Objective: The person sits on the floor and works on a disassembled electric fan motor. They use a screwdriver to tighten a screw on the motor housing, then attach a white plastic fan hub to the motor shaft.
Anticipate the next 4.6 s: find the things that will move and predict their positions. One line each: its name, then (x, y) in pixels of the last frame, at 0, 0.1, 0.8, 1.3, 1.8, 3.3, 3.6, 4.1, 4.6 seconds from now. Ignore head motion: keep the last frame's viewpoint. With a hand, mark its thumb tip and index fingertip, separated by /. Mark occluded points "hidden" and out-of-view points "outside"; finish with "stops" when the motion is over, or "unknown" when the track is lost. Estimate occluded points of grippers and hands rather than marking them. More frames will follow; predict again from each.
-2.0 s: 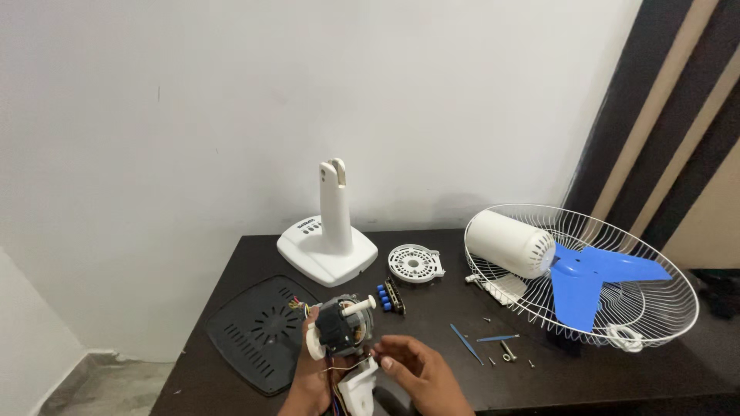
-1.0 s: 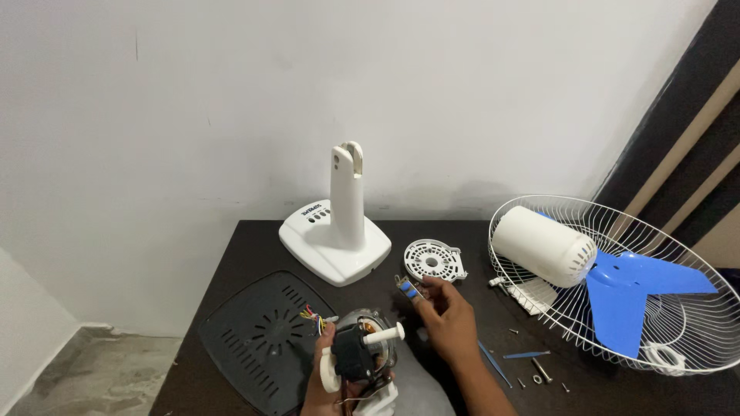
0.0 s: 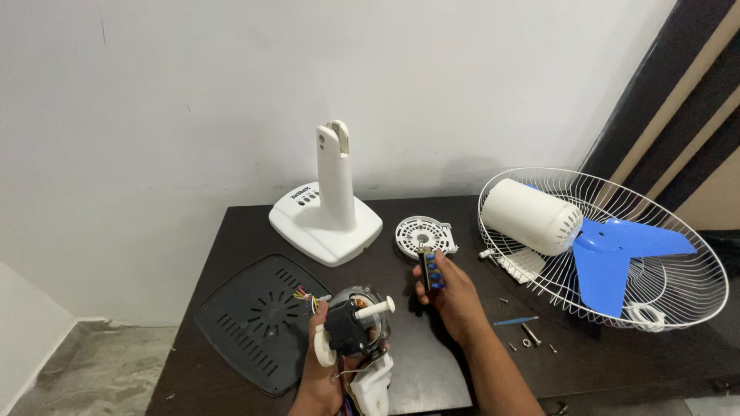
switch assembly with blue buttons: (430, 270) (432, 271) (417, 276) (413, 274) (414, 272) (427, 269) (421, 271) (424, 271) (430, 268)
right hand: (441, 252)/(423, 261) (441, 253)/(425, 260) (418, 265)/(406, 257) (415, 278)/(404, 256) (419, 276)/(411, 253) (432, 262)/(425, 254) (421, 274)/(416, 254) (426, 270)/(422, 251) (433, 257)/(428, 245)

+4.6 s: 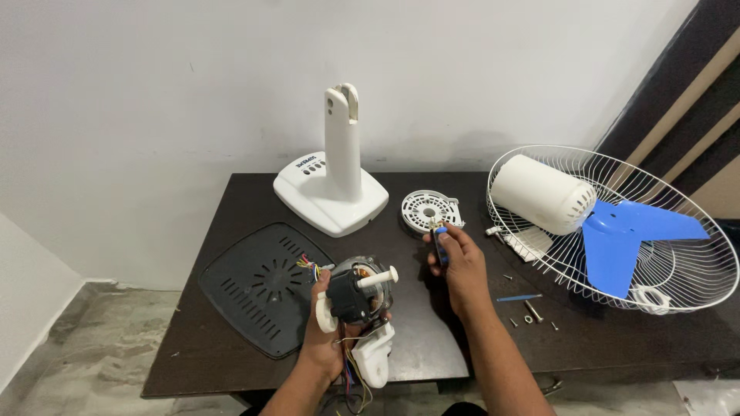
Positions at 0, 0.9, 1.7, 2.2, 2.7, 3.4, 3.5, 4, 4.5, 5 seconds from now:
switch assembly with blue buttons: (439, 245) (446, 250) (439, 256) (464, 257) stops
right hand: (442, 235)/(437, 222) (436, 245)/(451, 230) (452, 241)/(450, 226) (428, 257)/(424, 240) (427, 259)/(435, 236) (422, 256)/(425, 239) (418, 258)/(421, 244) (414, 259)/(413, 253) (414, 256)/(411, 256) (419, 260)/(410, 254)

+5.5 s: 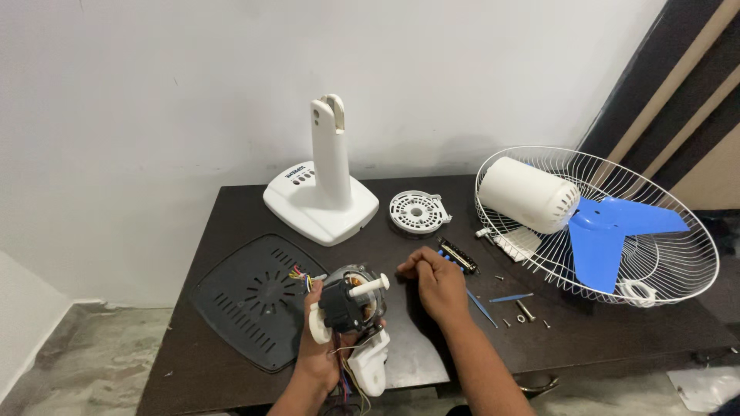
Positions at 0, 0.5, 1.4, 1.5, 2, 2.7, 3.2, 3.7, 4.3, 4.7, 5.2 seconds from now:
fan motor with black gearbox, white bracket and wires: (349, 302) (351, 303) (351, 302) (351, 301) (354, 301) (409, 292) (401, 290) (403, 294) (382, 306) (376, 321) (407, 291)
left hand: (314, 283)/(361, 289) (315, 284)/(364, 291) (317, 284)/(364, 290) (316, 283)/(363, 289) (319, 284)/(364, 290) (394, 267)/(391, 286) (371, 274)/(376, 283) (368, 282)/(376, 283) (306, 250)/(300, 247) (319, 285)/(315, 238) (424, 316)/(398, 236)
right hand: (421, 261)/(407, 265) (416, 261)/(405, 271) (405, 339)/(400, 305) (406, 339)/(400, 305) (405, 341)/(400, 307) (408, 343)/(415, 328) (399, 350)/(440, 284) (385, 308)/(416, 272) (361, 332)/(393, 276) (357, 355)/(386, 292) (402, 317)/(437, 235)

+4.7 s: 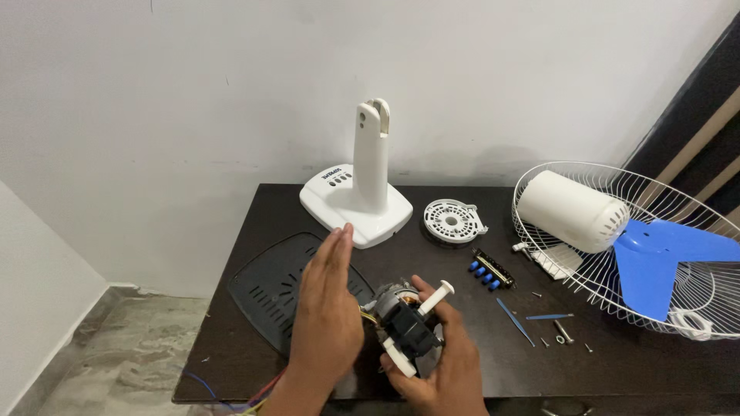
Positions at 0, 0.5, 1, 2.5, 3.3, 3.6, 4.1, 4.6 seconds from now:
fan motor with black gearbox, white bracket and wires: (406, 327) (440, 298) (453, 289) (460, 287) (462, 287) (459, 285) (456, 274) (455, 274)
left hand: (352, 286)/(350, 238) (460, 325)/(432, 241) (486, 310)/(452, 260) (489, 315)/(450, 259) (491, 308)/(452, 264) (491, 297)/(445, 259) (489, 272)/(438, 268) (487, 271)/(438, 265)
right hand: (385, 360)/(417, 298) (433, 325)/(472, 243) (441, 341)/(493, 269) (475, 364)/(515, 326) (553, 377)/(562, 345) (545, 375)/(553, 346) stops

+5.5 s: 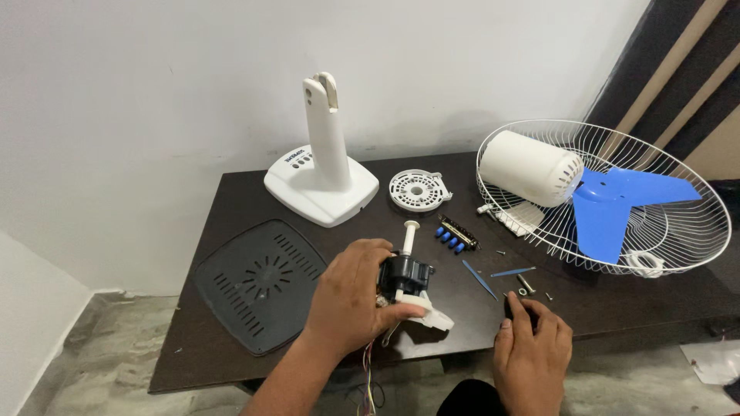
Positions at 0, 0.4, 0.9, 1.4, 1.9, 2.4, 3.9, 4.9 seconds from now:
fan motor with black gearbox, white bracket and wires: (399, 281) (396, 270) (382, 268) (375, 285) (377, 298) (376, 298) (345, 298) (344, 314)
round white perforated motor cover: (416, 191) (416, 191) (416, 191) (416, 191) (416, 191) (416, 191) (409, 190) (397, 271)
left hand: (426, 312)/(386, 258) (422, 301)/(381, 249) (408, 303)/(368, 246) (391, 327)/(370, 281) (388, 349)/(375, 308) (360, 316)/(327, 289) (366, 332)/(318, 278) (378, 341)/(341, 276)
right hand: (507, 323)/(512, 296) (506, 323)/(515, 294) (505, 323)/(518, 296) (505, 322)/(517, 295) (436, 282)/(446, 250) (406, 287)/(403, 249) (407, 205)/(407, 179) (372, 215)/(366, 218)

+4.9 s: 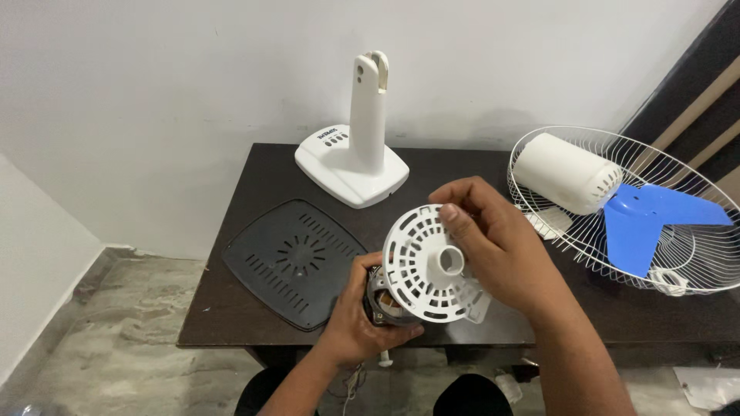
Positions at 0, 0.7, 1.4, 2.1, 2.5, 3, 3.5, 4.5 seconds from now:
fan motor with black gearbox, white bracket and wires: (388, 299) (395, 304) (404, 309) (397, 325) (393, 348) (398, 342) (400, 341) (401, 336)
round white perforated motor cover: (439, 263) (409, 285) (402, 297) (398, 312) (393, 335) (402, 329) stops
left hand: (421, 331)/(388, 261) (417, 340)/(396, 266) (406, 362)/(385, 246) (408, 360)/(398, 282) (408, 383)/(397, 290) (406, 383)/(401, 286) stops
right hand: (445, 206)/(434, 208) (398, 238)/(397, 240) (391, 360)/(411, 258) (384, 381)/(416, 272) (380, 401)/(414, 298) (382, 397)/(433, 298) (383, 400)/(436, 300) (388, 389)/(437, 298)

